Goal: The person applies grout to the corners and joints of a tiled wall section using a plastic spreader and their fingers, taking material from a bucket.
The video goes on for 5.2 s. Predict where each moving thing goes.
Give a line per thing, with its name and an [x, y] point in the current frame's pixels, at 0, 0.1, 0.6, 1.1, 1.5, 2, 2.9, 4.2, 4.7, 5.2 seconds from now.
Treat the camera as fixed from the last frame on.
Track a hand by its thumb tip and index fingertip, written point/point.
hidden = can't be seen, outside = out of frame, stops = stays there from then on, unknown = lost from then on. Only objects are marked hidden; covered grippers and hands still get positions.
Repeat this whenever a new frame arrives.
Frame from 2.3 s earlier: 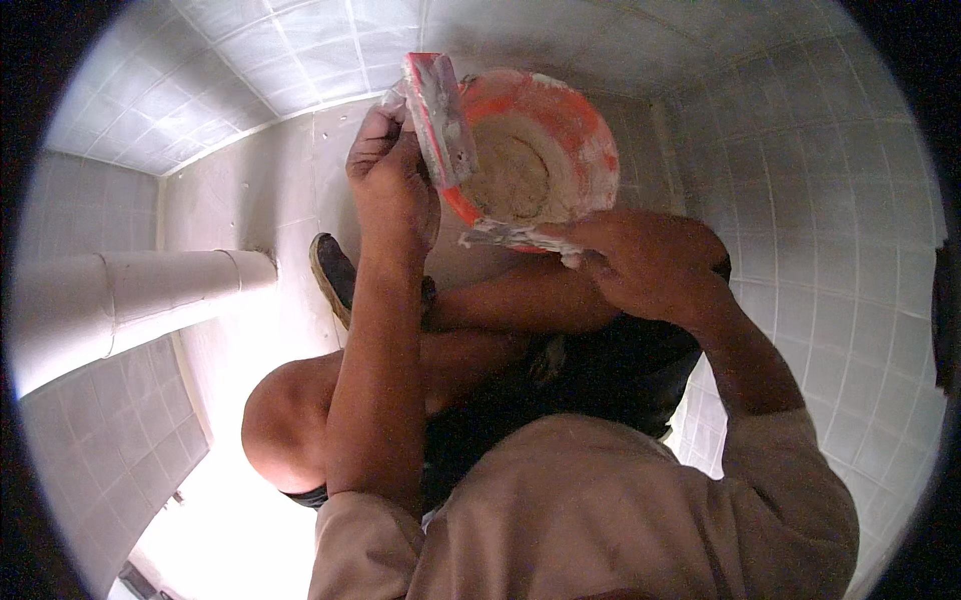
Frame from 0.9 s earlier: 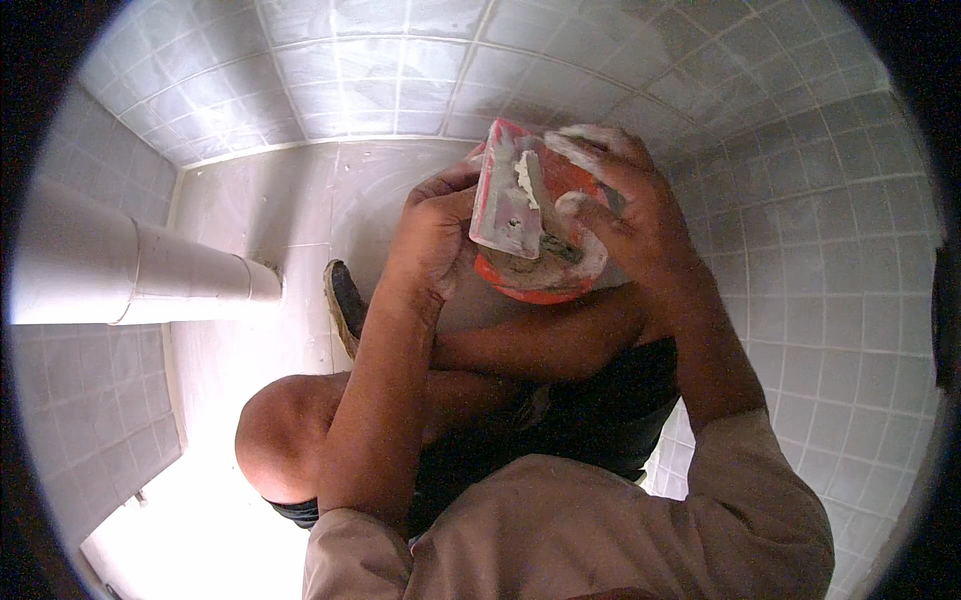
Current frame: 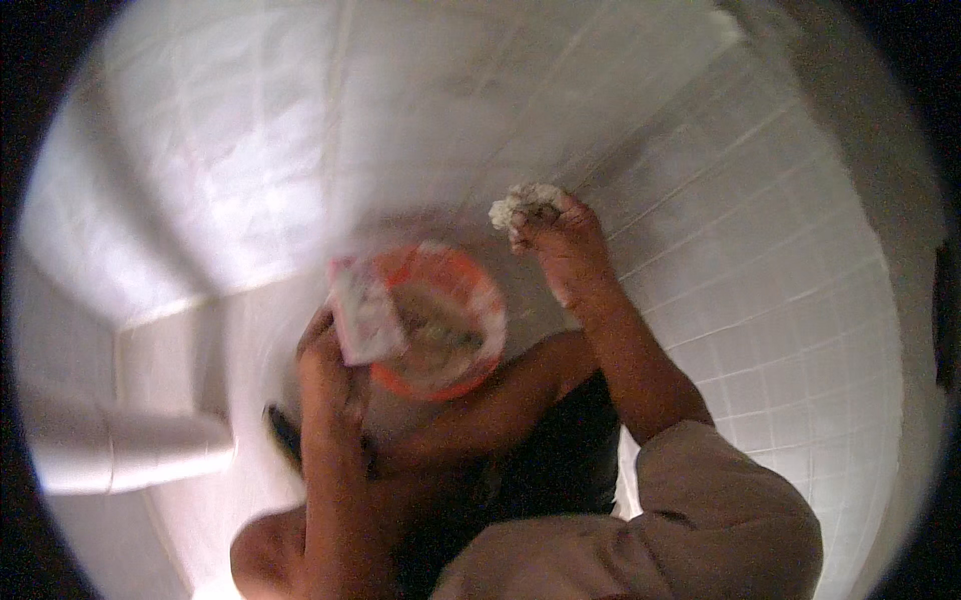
pink plastic grout spreader: [366, 310] [354, 316] [372, 314] [375, 314] [381, 314] [380, 314] [382, 318] stops
left hand: [343, 323]/[348, 297] [340, 322]/[344, 298] [353, 312]/[359, 292] [357, 315]/[360, 295] [362, 312]/[367, 293] [355, 313]/[367, 290] [371, 322]/[376, 304] [371, 318]/[374, 296] [369, 319]/[378, 299] [381, 321]/[384, 300]
right hand: [522, 205]/[516, 195] [550, 167]/[548, 156] [719, 44]/[716, 41] [694, 18]/[713, 21] [687, 27]/[694, 24] [689, 16]/[690, 14] [679, 30]/[677, 23] [685, 21]/[678, 17] [701, 31]/[692, 31] [691, 29]/[680, 31]

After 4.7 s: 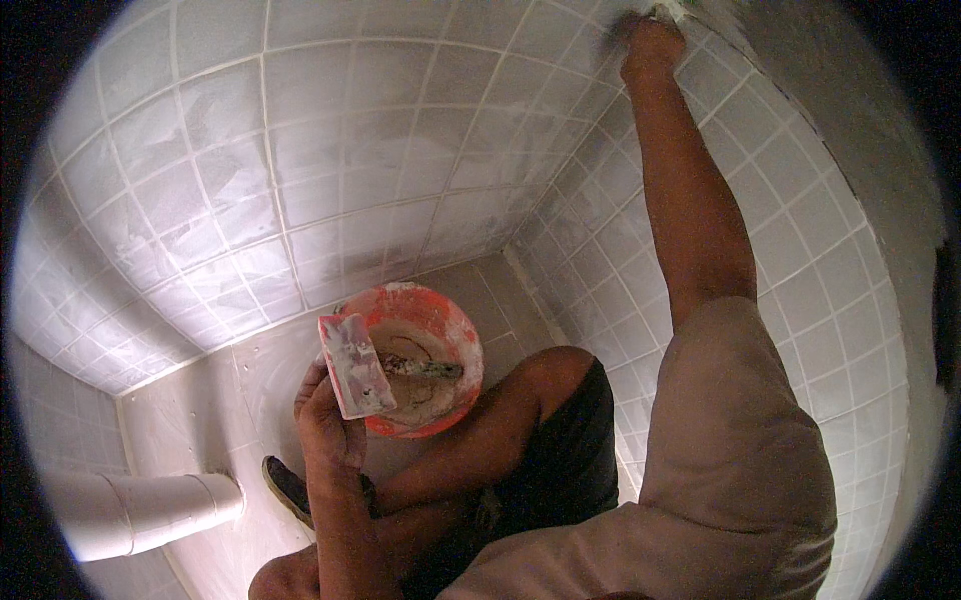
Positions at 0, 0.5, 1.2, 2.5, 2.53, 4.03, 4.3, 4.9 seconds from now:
right hand: [651, 3]/[642, 5] [639, 3]/[628, 7] [650, 3]/outside outside outside outside/[644, 25] outside [633, 28]/[645, 15]

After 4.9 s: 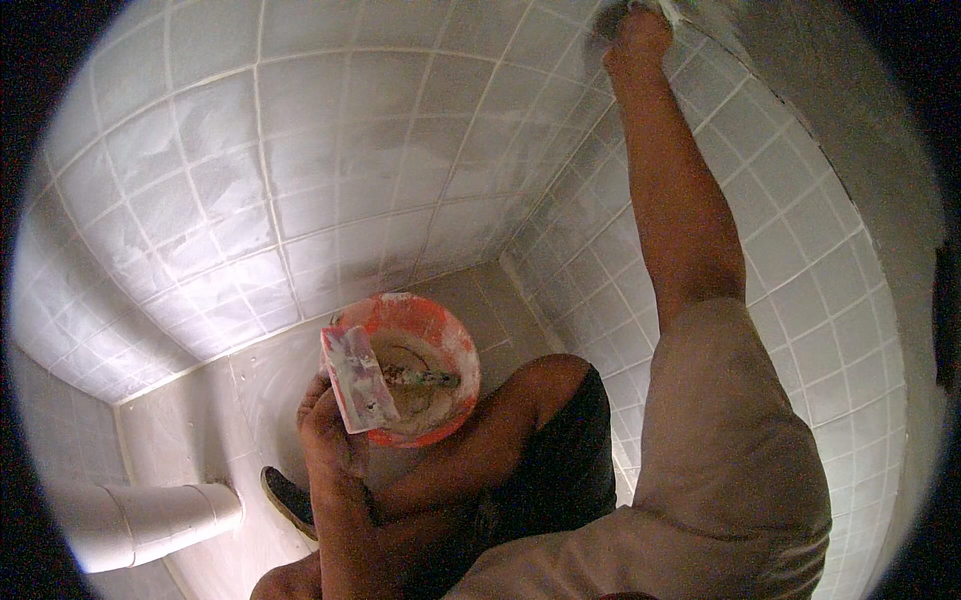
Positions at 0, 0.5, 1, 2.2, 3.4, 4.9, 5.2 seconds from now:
pink plastic grout spreader: [359, 378] [355, 379] [331, 373] [327, 387] [341, 379] stops
left hand: [340, 383]/[346, 359] [338, 386]/[341, 364] [317, 385]/[319, 362] [317, 391]/[321, 377] [326, 389]/[330, 370] stops
right hand: [622, 35]/[634, 22] [652, 21]/[628, 10] [560, 75]/[558, 64] [397, 418]/[393, 418] [633, 2]/[636, 6] outside outside

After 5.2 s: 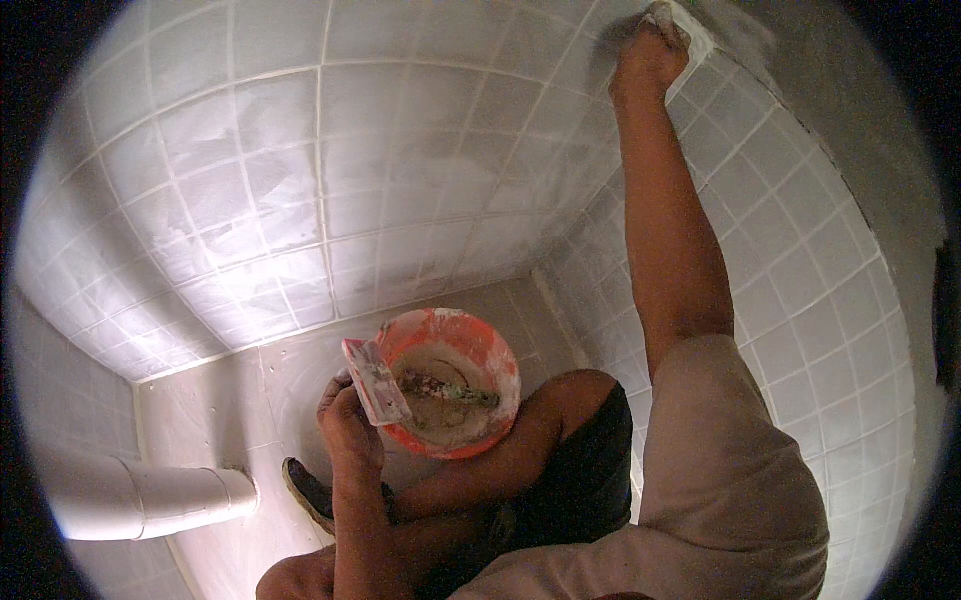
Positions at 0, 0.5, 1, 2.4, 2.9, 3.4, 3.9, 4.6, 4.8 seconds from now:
right hand: [653, 18]/[658, 12] [657, 18]/[654, 14] [652, 16]/[646, 11] [634, 10]/[632, 4] outside outside outside [660, 5]/outside [631, 9]/outside

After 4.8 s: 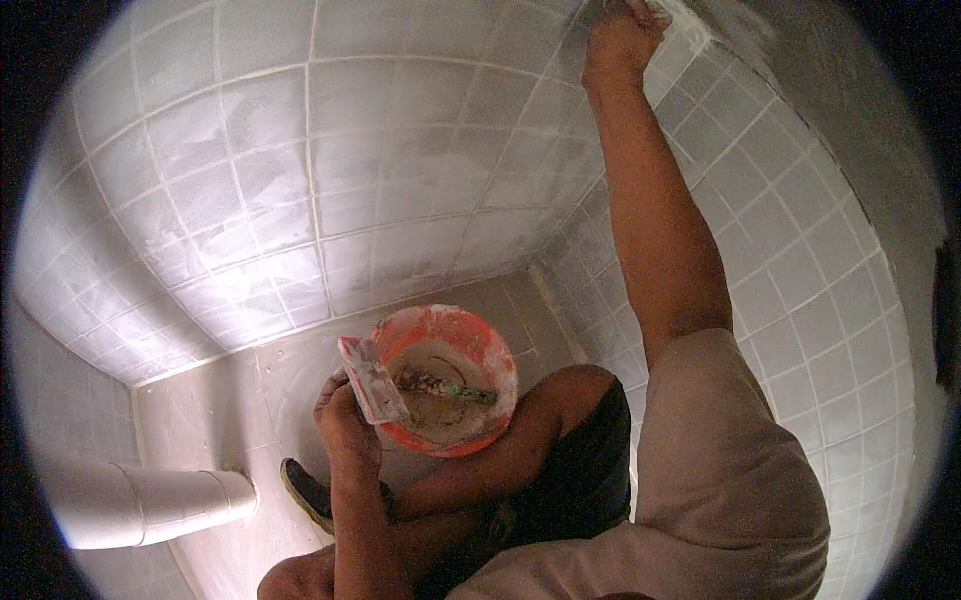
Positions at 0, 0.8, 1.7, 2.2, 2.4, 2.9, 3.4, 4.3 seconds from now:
pink plastic grout spreader: [374, 379] [373, 367] [649, 179] [709, 67] [706, 58] [696, 52] [695, 50] [679, 34]
left hand: [357, 385]/[363, 366] [359, 373]/[362, 348] [338, 367]/[342, 346] [338, 373]/[334, 354] [345, 372]/[339, 354] [343, 373]/[341, 354] [345, 376]/[346, 358] [351, 371]/[351, 355]
right hand: [630, 1]/outside [417, 398]/[396, 353] [668, 193]/[637, 173] [717, 68]/[712, 67] [714, 54]/[710, 51] [709, 65]/[699, 50] [709, 60]/[699, 46] [693, 41]/[684, 24]

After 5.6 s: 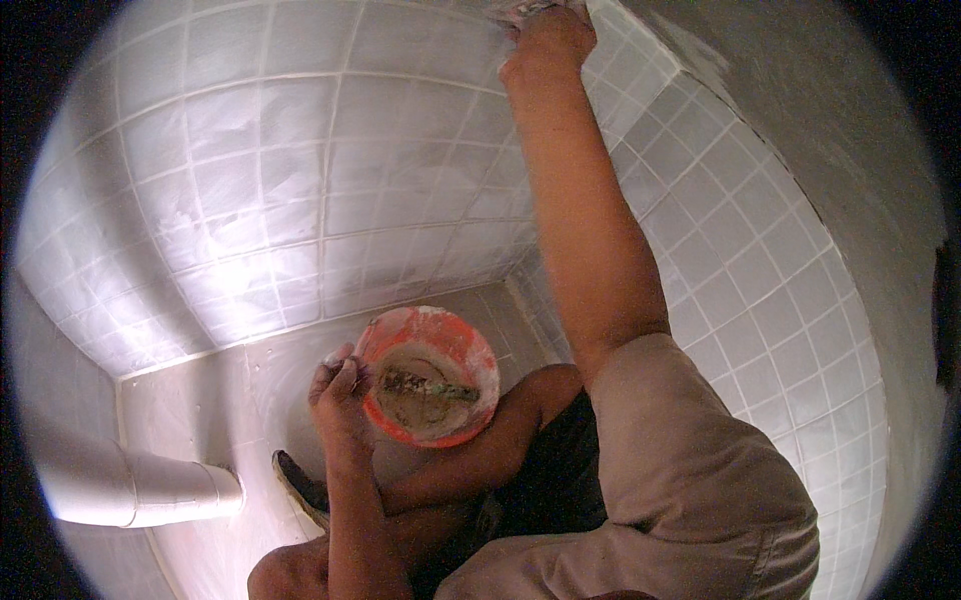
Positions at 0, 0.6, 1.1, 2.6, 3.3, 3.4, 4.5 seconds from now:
pink plastic grout spreader: [529, 12] [271, 2] [625, 54] [540, 296] [612, 42] [614, 42] outside
left hand: [347, 364]/[348, 350] [341, 366]/[342, 352] [345, 361]/[345, 347] [378, 360]/[367, 344] [359, 376]/[351, 363] stops
right hand: outside outside [631, 51]/[606, 33] [539, 294]/[530, 274] [613, 54]/[624, 30] [612, 53]/[624, 30] outside

